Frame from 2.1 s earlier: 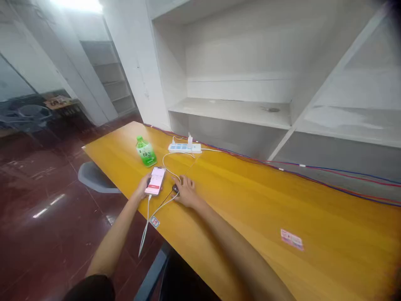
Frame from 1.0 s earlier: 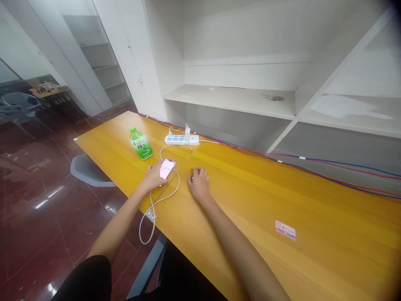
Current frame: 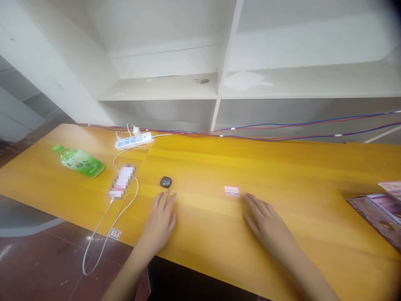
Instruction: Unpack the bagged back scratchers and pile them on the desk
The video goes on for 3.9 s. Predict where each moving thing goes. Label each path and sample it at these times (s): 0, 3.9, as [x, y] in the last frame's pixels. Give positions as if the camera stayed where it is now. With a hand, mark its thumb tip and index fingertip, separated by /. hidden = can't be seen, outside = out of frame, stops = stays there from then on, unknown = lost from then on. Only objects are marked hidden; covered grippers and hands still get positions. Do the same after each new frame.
left hand: [172, 213]/[174, 194] [191, 208]/[197, 200]
right hand: [248, 214]/[245, 195] [255, 213]/[269, 189]

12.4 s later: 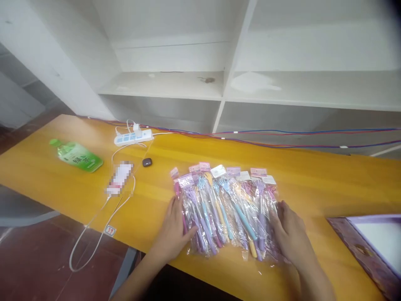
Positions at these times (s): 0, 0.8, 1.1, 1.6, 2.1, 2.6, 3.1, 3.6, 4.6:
bunch of bagged back scratchers: [226, 213] [260, 200] [287, 201] [280, 203] stops
bagged pink back scratcher: hidden hidden hidden [246, 194] [240, 193] [195, 210] [196, 221] [205, 217] [205, 217]
left hand: [195, 227]/[181, 197] [245, 212]/[233, 184] [272, 210]/[261, 182] [220, 217]/[223, 200] [203, 200]/[206, 195] [196, 189]/[197, 192] [205, 203]/[206, 207] [125, 188]/[107, 175] [121, 188]/[120, 181]
right hand: [266, 213]/[270, 202] [264, 218]/[276, 203] [287, 217]/[302, 202] [256, 200]/[256, 198] [233, 191]/[234, 186] [201, 200]/[203, 206] [204, 200]/[206, 203] [213, 190]/[224, 186] [125, 178]/[129, 175]

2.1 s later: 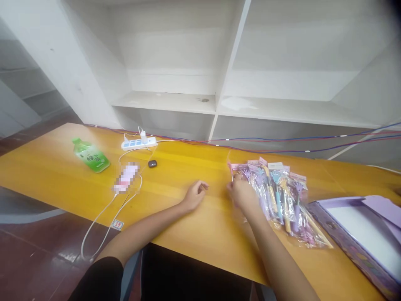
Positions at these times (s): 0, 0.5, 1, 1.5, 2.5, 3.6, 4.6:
smartphone: [127, 177] [127, 177] [127, 177] [130, 176] [127, 178] [128, 169] [126, 174]
bagged pink back scratcher: [236, 186] [199, 201] [199, 213] [207, 210] stops
left hand: [206, 191]/[208, 187] [200, 179]/[200, 185] [208, 193]/[208, 198] [133, 184]/[117, 171] [128, 185]/[126, 179] [129, 175]/[122, 168] [174, 181]/[178, 179]
right hand: [231, 183]/[231, 180] [205, 190]/[206, 198] [207, 189]/[208, 195] [215, 182]/[223, 179] [133, 175]/[135, 174] [210, 192]/[208, 191] [223, 198]/[222, 198]

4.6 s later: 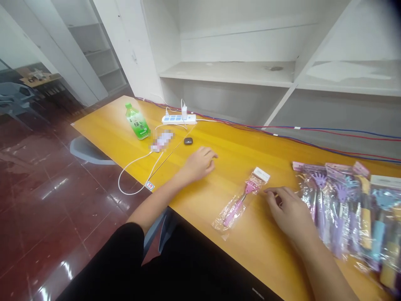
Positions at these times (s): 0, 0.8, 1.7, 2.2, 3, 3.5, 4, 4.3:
white charging cable: [119, 184] [103, 169] [109, 168] [109, 168] [133, 183] [117, 176] stops
bagged pink back scratcher: [241, 201] [241, 201] [241, 201] [241, 201] [241, 201] [241, 201] [237, 200] [231, 192]
left hand: [208, 159]/[214, 157] [145, 163]/[150, 159] [165, 146]/[158, 140] [168, 146]/[160, 138] [159, 137]/[156, 132] [162, 128]/[164, 123] [241, 180]/[244, 171] [239, 171]/[242, 168]
right hand: [269, 193]/[266, 194] [262, 192]/[259, 194] [262, 193]/[258, 194] [262, 192]/[258, 194] [262, 193]/[257, 194] [263, 193]/[261, 196] [254, 184]/[256, 191] [238, 177]/[235, 175]

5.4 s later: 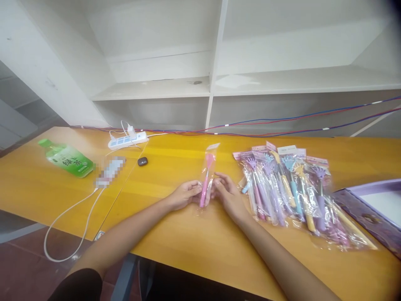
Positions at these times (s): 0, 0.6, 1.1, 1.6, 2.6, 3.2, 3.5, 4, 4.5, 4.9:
bunch of bagged back scratchers: [291, 191] [291, 191] [291, 191] [291, 191] [270, 185] [172, 156] [168, 153] [162, 153] stops
bagged pink back scratcher: [207, 177] [188, 168] [179, 168] [184, 172] [242, 181] [163, 153] [160, 151] [175, 156] [193, 177] [193, 176]
left hand: [203, 188]/[207, 189] [194, 177]/[192, 175] [181, 168]/[179, 167] [185, 170]/[182, 167] [254, 170]/[252, 175] [165, 150]/[164, 154] [161, 147]/[158, 152] [174, 148]/[172, 156] [186, 169]/[193, 170] [185, 169]/[195, 165]
right hand: [215, 180]/[215, 175] [200, 195]/[203, 195] [204, 199]/[206, 196] [201, 196]/[202, 198] [269, 176]/[297, 170] [168, 156]/[188, 145] [161, 151]/[179, 143] [189, 162]/[191, 158] [209, 192]/[208, 197] [207, 204]/[211, 208]

